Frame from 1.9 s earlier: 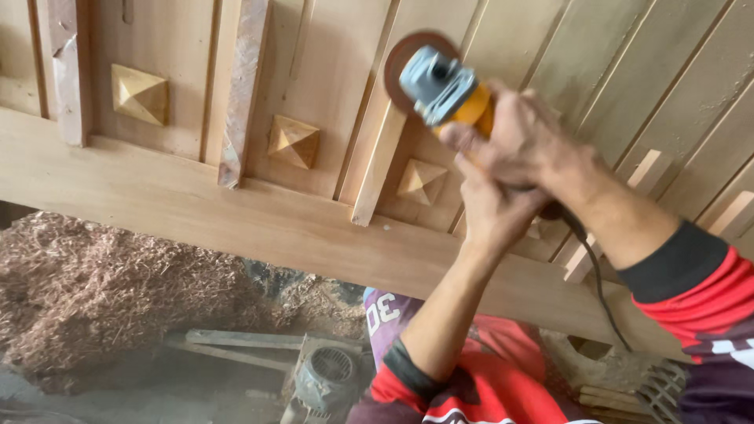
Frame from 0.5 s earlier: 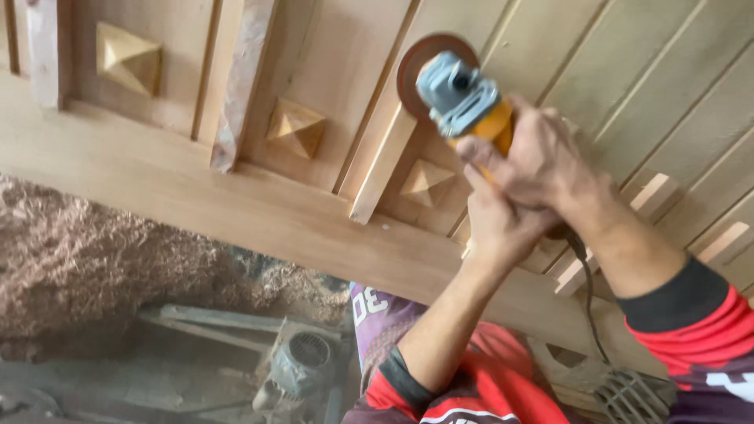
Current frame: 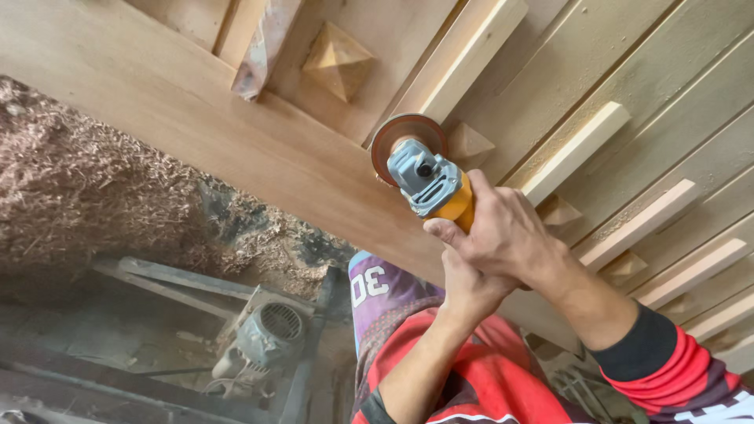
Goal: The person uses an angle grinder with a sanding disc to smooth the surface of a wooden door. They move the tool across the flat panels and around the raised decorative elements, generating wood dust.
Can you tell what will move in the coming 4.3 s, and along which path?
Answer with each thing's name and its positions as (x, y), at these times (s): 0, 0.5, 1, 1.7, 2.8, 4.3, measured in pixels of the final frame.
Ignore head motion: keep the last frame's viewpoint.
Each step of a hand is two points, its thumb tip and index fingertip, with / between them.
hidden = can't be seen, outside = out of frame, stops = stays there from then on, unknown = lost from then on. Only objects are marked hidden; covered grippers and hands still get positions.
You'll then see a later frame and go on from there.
yellow corded angle grinder: (445, 198) (463, 192) (483, 176) (467, 189) (463, 379) outside
left hand: (524, 261)/(509, 240) (539, 260)/(513, 230) (561, 253)/(508, 201) (566, 240)/(537, 205) outside/(462, 391) outside
right hand: (427, 228)/(464, 188) (443, 227)/(475, 187) (459, 206)/(491, 164) (457, 224)/(488, 178) outside/(460, 422) outside

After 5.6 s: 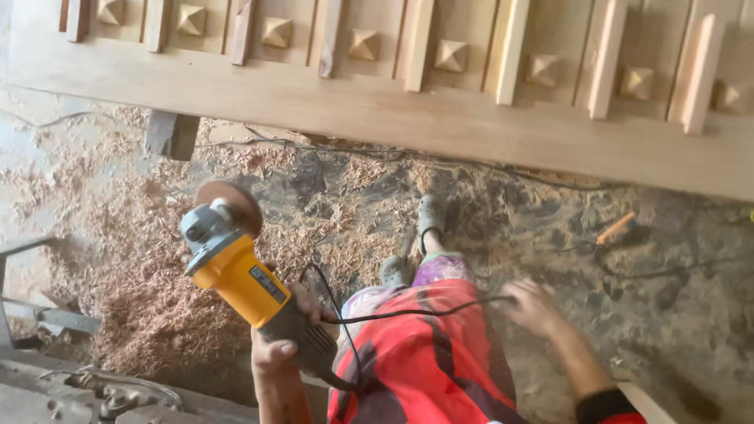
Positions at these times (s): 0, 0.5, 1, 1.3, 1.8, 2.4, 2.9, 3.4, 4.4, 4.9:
yellow corded angle grinder: (247, 285) (247, 182) (180, 106) (196, 86) (274, 71) (386, 32) (405, 11) (367, 66) (380, 22) outside
left hand: (290, 345)/(276, 269) (290, 240)/(292, 190) (200, 180)/(224, 144) (210, 158)/(240, 111) (300, 129)/(306, 96) (420, 74)/(384, 48) (458, 38)/(403, 44) (413, 50)/(382, 79) (429, 18)/(396, 46) outside
right hand: (494, 307)/(502, 296) (477, 219)/(484, 237) (396, 209)/(396, 219) (378, 202)/(383, 214) (402, 136)/(409, 132) (386, 22)/(382, 48) outside/(396, 14) (350, 68)/(363, 73) (360, 23)/(378, 34) outside

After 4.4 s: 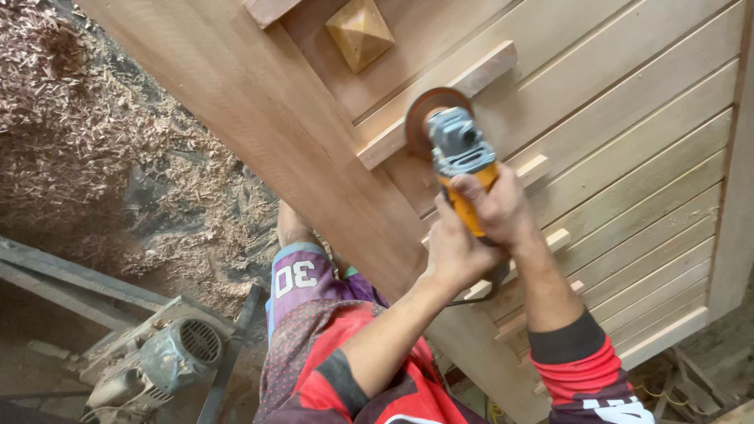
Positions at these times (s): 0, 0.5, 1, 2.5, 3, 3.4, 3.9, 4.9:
yellow corded angle grinder: (468, 174) (547, 124) (461, 172) (431, 194) (483, 164) (565, 107) (452, 154) (422, 30)
left hand: (504, 240)/(454, 198) (564, 202)/(517, 136) (513, 232)/(461, 192) (469, 259)/(419, 208) (512, 237)/(460, 185) (556, 206)/(524, 128) (482, 239)/(425, 160) (480, 119)/(415, 74)
right hand: (455, 181)/(454, 177) (565, 101)/(534, 108) (455, 182)/(461, 169) (418, 203)/(418, 192) (475, 162)/(465, 159) (611, 87)/(561, 81) (452, 151)/(437, 143) (383, 21)/(411, 23)

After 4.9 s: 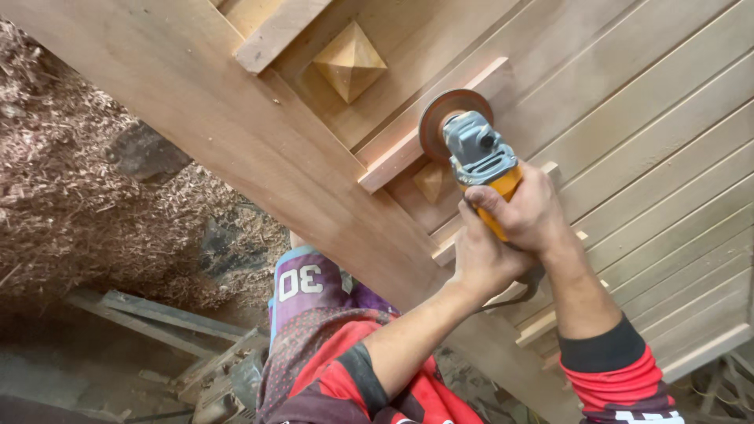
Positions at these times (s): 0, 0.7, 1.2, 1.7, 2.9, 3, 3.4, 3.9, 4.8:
yellow corded angle grinder: (491, 179) (471, 190) (477, 166) (514, 139) (494, 149) (528, 133) (446, 196) (496, 156) (433, 223)
left hand: (541, 243)/(483, 199) (521, 244)/(477, 206) (515, 240)/(472, 191) (548, 218)/(500, 164) (549, 221)/(507, 169) (558, 214)/(512, 158) (515, 240)/(487, 203) (537, 236)/(487, 181) (491, 282)/(447, 237)
right hand: (469, 192)/(483, 174) (454, 211)/(471, 183) (462, 184)/(474, 160) (499, 153)/(504, 141) (482, 177)/(480, 165) (513, 149)/(499, 143) (439, 228)/(458, 199) (476, 170)/(481, 155) (413, 243)/(432, 214)

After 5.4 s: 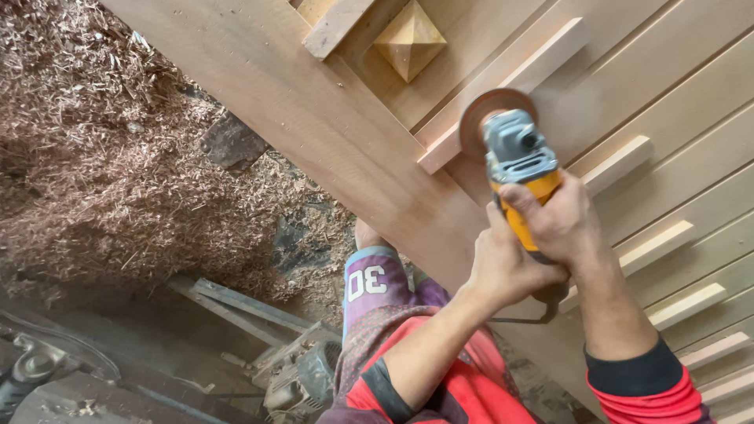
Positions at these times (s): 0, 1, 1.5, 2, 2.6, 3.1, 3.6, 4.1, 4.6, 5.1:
yellow corded angle grinder: (525, 183) (652, 96) (551, 227) (509, 176) (383, 125) (484, 24) (467, 30) (441, 72) outside outside
left hand: (564, 267)/(510, 211) (657, 202)/(603, 127) (577, 307)/(520, 227) (525, 274)/(476, 181) (462, 185)/(418, 151) (532, 137)/(465, 85) (529, 135)/(464, 89) (511, 149)/(464, 106) (543, 121)/(494, 52) (573, 86)/(515, 23)
right hand: (499, 189)/(511, 178) (679, 61)/(630, 70) (554, 230)/(530, 211) (502, 175)/(485, 161) (350, 139)/(388, 113) (441, 19)/(457, 32) (428, 34)/(460, 26) (413, 81)/(454, 61) outside/(494, 11) outside

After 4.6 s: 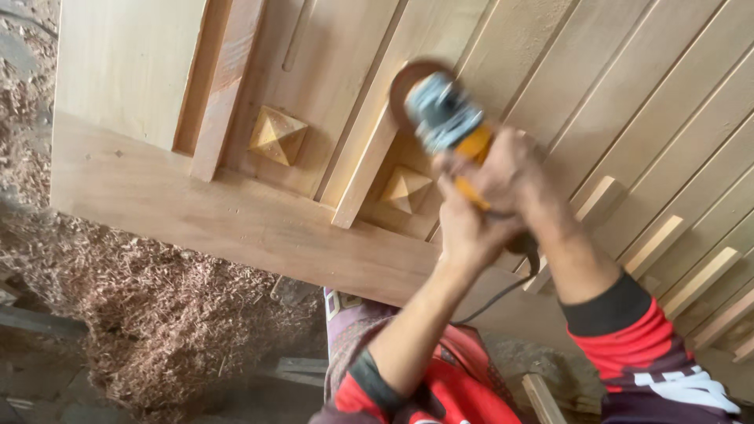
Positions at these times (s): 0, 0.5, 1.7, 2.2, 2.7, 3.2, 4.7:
yellow corded angle grinder: (462, 137) (486, 95) (404, 198) (396, 232) (412, 223) (490, 105) (355, 301)
left hand: (522, 211)/(466, 167) (535, 182)/(474, 139) (479, 245)/(425, 216) (467, 268)/(431, 246) (494, 255)/(475, 238) (553, 182)/(484, 143) (341, 381)/(325, 300)
right hand: (437, 161)/(455, 140) (458, 103)/(470, 107) (381, 228)/(404, 188) (373, 266)/(399, 222) (396, 256)/(423, 215) (471, 118)/(482, 113) (333, 323)/(343, 269)

